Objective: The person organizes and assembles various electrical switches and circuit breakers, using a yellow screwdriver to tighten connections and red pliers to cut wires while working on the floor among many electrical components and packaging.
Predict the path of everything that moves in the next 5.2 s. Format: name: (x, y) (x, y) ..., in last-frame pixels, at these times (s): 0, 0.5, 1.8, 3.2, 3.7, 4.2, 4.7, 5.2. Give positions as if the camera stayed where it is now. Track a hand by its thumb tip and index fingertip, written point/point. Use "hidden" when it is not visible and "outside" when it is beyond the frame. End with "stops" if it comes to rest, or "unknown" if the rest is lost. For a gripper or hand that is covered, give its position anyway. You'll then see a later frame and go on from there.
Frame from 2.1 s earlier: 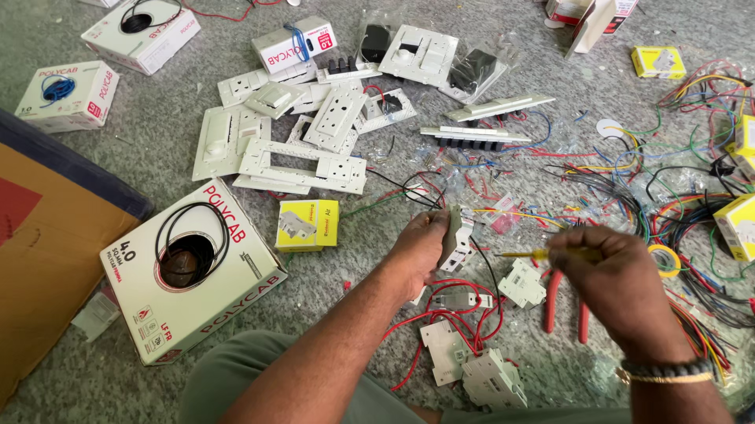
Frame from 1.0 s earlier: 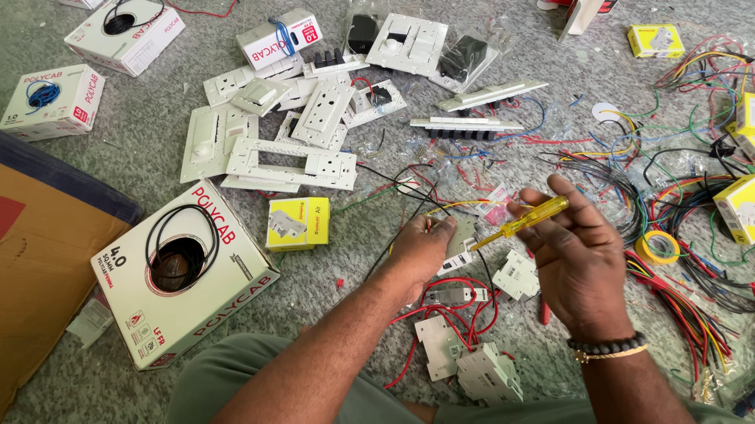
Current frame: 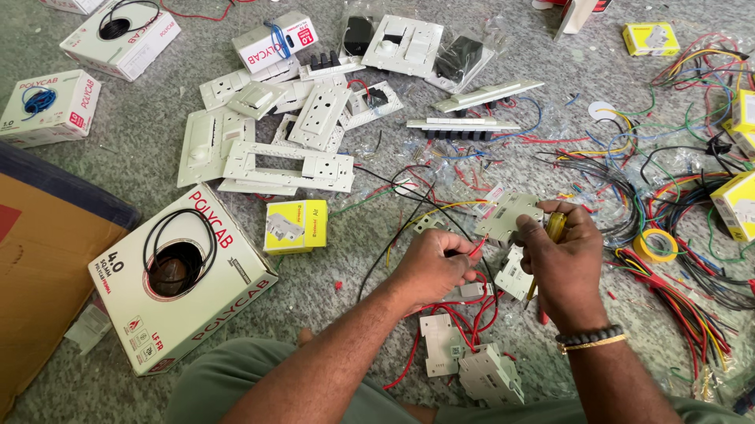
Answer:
yellow screwdriver: (546, 250) (535, 245) (532, 221) (517, 223) (520, 223) (515, 221) (501, 255) (488, 272)
white circuit breaker with printed side: (510, 217) (495, 215) (456, 212) (450, 215) (451, 215) (450, 215) (455, 212) (460, 220)
left hand: (466, 260)/(476, 258) (462, 240)/(466, 223) (441, 223)/(455, 227) (438, 227)/(447, 232) (437, 230)/(446, 231) (438, 229)/(449, 230) (438, 220)/(439, 220) (441, 224)/(442, 223)
right hand: (524, 219)/(538, 210) (502, 230)/(520, 209) (532, 218)/(561, 193) (557, 203)/(549, 183) (542, 212)/(550, 192) (545, 216)/(553, 192) (491, 255)/(497, 253) (482, 265)/(486, 288)

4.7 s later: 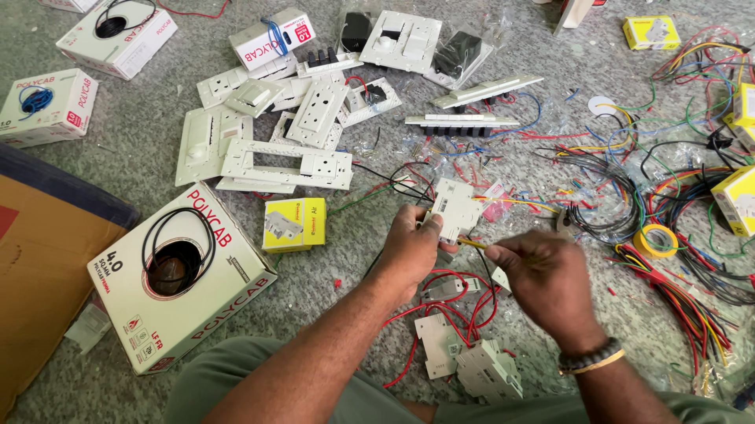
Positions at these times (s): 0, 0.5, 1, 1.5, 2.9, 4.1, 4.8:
yellow screwdriver: (501, 253) (488, 271) (481, 277) (476, 283) (496, 285) (581, 371) (581, 371)
white circuit breaker with printed side: (455, 210) (461, 218) (463, 220) (450, 222) (473, 229) (506, 259) (480, 250)
white circuit breaker with red jumper wire: hidden hidden hidden hidden hidden (415, 209) (454, 224)
left hand: (438, 218)/(439, 218) (441, 222)/(442, 221) (444, 226)/(447, 220) (470, 259)/(465, 233) (486, 272)/(487, 228) (443, 243)/(400, 192) (473, 216)/(460, 194)
right hand: (491, 253)/(498, 251) (482, 263)/(487, 286) (484, 272)/(475, 298) (473, 283)/(484, 306) (503, 280)/(513, 314) (513, 270)/(502, 246) (481, 253)/(519, 236)

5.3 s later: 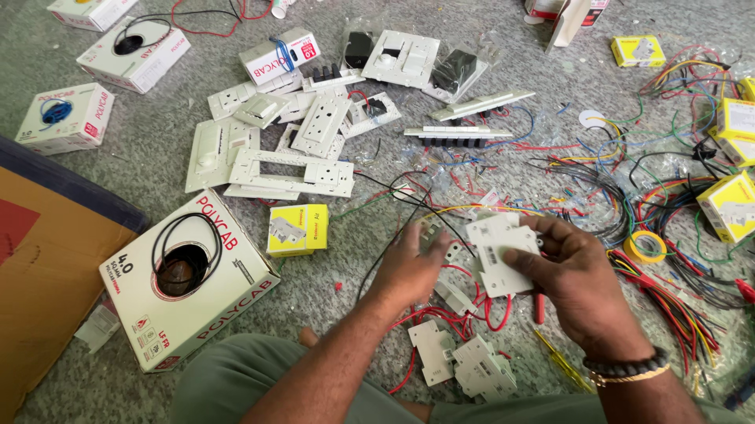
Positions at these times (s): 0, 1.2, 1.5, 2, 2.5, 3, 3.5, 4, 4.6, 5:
white circuit breaker with printed side: (501, 253) (472, 280) (459, 282) (453, 281) (458, 278) (416, 294) (412, 261) (381, 228) (497, 236) (569, 202)
white circuit breaker with red jumper wire: (484, 261) (462, 293) hidden hidden hidden hidden (430, 265) (402, 228) (473, 225) (538, 195)
grey-white circuit breaker with red wires: (454, 297) hidden hidden hidden hidden hidden hidden (421, 227) (459, 230) (514, 218)
white circuit breaker with red wires: (433, 351) (433, 351) (433, 351) (433, 351) (433, 351) (425, 344) (429, 314) (423, 298) (454, 288) (469, 283)
white circuit breaker with long red wire: (483, 367) (483, 367) (483, 367) (483, 367) (483, 367) (483, 367) (479, 350) (469, 339) (474, 353) (472, 328)
left hand: (461, 223)/(433, 202) (452, 269)/(439, 252) (451, 267)/(428, 256) (458, 259)/(447, 257) (463, 238)/(435, 237) (443, 276)/(409, 249) (424, 213)/(433, 224) (368, 176)/(409, 179) (402, 187)/(430, 179) (465, 317)/(469, 258)
right hand: (509, 251)/(507, 225) (475, 274)/(468, 259) (462, 282)/(456, 263) (456, 278)/(448, 260) (455, 275)/(460, 247) (442, 294)/(442, 266) (451, 279)/(443, 288) (549, 234)/(567, 201) (499, 250)/(489, 200) (588, 224)/(559, 171)

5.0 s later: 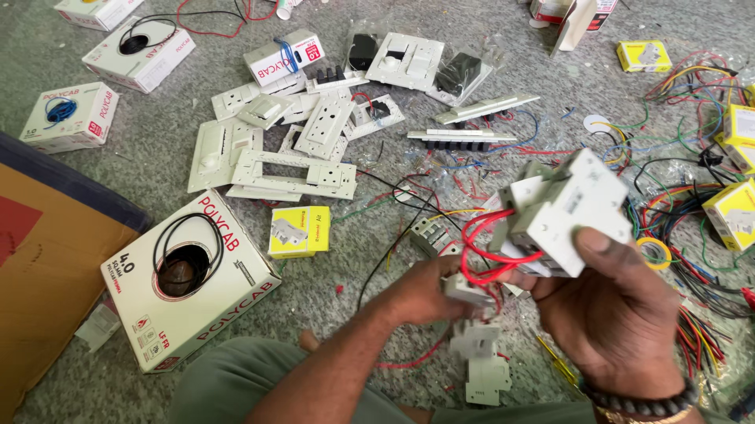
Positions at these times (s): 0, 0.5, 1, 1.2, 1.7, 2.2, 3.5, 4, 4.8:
white circuit breaker with printed side: (574, 214) (666, 180) (616, 36) (564, 164) (522, 267) (486, 276) (500, 294) (495, 308) (500, 288)
white circuit breaker with red jumper wire: (543, 206) (621, 178) (569, 70) (528, 143) (479, 228) (458, 266) (478, 292) (472, 295) (444, 276)
grey-white circuit breaker with red wires: (519, 230) (598, 196) (543, 91) hidden hidden hidden hidden hidden hidden
white circuit breaker with red wires: (468, 291) (486, 261) (319, 251) (389, 216) (424, 285) hidden (420, 282) (411, 318) (437, 325)
white circuit breaker with long red wire: (474, 340) (442, 286) (409, 303) (426, 313) (261, 253) (324, 258) stops
white circuit breaker: (487, 379) (487, 379) (487, 379) (487, 379) (346, 298) (357, 297) stops
left hand: (465, 325)/(469, 266) (290, 231)/(266, 208) (422, 332)/(414, 258) (441, 307)/(449, 290) (339, 264)/(346, 241) (457, 255)/(457, 240) (414, 261)/(420, 244) (413, 284)/(414, 276) (436, 266)/(442, 250)
right hand: (594, 237)/(564, 183) (669, 200)/(646, 160) (625, 70)/(564, 38) (659, 116)/(606, 78) (528, 269)/(515, 250) (491, 281)/(478, 254) (493, 289)/(501, 268) (481, 304)/(492, 281) (496, 288)/(495, 262)

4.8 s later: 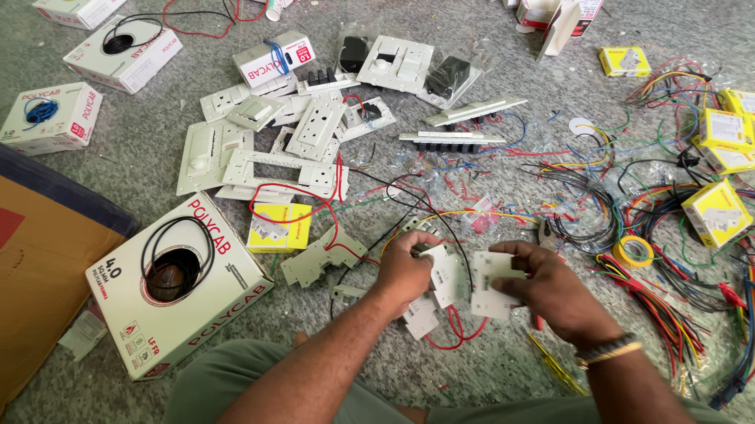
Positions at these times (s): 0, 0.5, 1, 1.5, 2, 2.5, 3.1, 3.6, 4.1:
white circuit breaker with printed side: (495, 284) (467, 288) (504, 255) (473, 278) (508, 251) (504, 261) (496, 269) (501, 274) (501, 272)
white circuit breaker with red jumper wire: (441, 273) (447, 250) (431, 262) (459, 248) hidden hidden hidden hidden hidden
white circuit breaker with red wires: (419, 316) (419, 316) (419, 316) (419, 316) (419, 316) (442, 339) (499, 295) (485, 282) (491, 291)
left hand: (433, 263)/(438, 247) (465, 254)/(460, 240) (440, 247)/(427, 232) (483, 256)/(452, 238) (451, 313)/(447, 259) (427, 332)/(442, 313) (487, 286)/(478, 263) (457, 283)/(487, 269) (452, 316)/(482, 272)
right hand: (492, 283)/(491, 259) (462, 280)/(486, 262) (505, 254)/(524, 240) (478, 265)/(491, 266) (490, 260)/(513, 245) (485, 275)/(513, 241) (488, 277)/(504, 240) (494, 278)/(499, 254) (504, 274)/(508, 253)

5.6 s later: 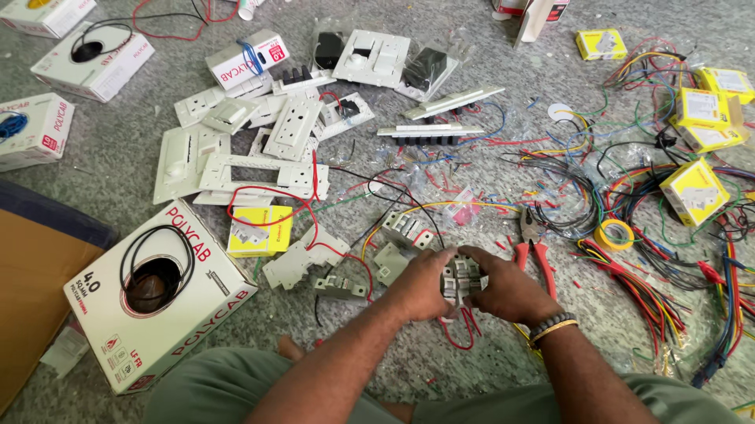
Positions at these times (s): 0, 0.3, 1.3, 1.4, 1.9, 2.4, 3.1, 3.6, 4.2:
white circuit breaker: (392, 264) (392, 264) (392, 264) (392, 264) (400, 255) (399, 260) (397, 263) (439, 284) (438, 280)
left hand: (454, 317)/(451, 253) (460, 299)/(460, 258) (459, 287)/(442, 261) (457, 297)/(437, 269) (405, 286)/(378, 244) (380, 314)/(376, 242) (390, 272)/(384, 238) (441, 302)/(441, 267) (445, 291)/(443, 259)
right hand: (467, 300)/(460, 250) (464, 298)/(466, 254) (455, 287)/(446, 259) (457, 283)/(449, 258) (458, 281)/(452, 256) (459, 282)/(453, 257) (456, 283)/(452, 256) (456, 287)/(450, 259) (455, 293)/(449, 257)

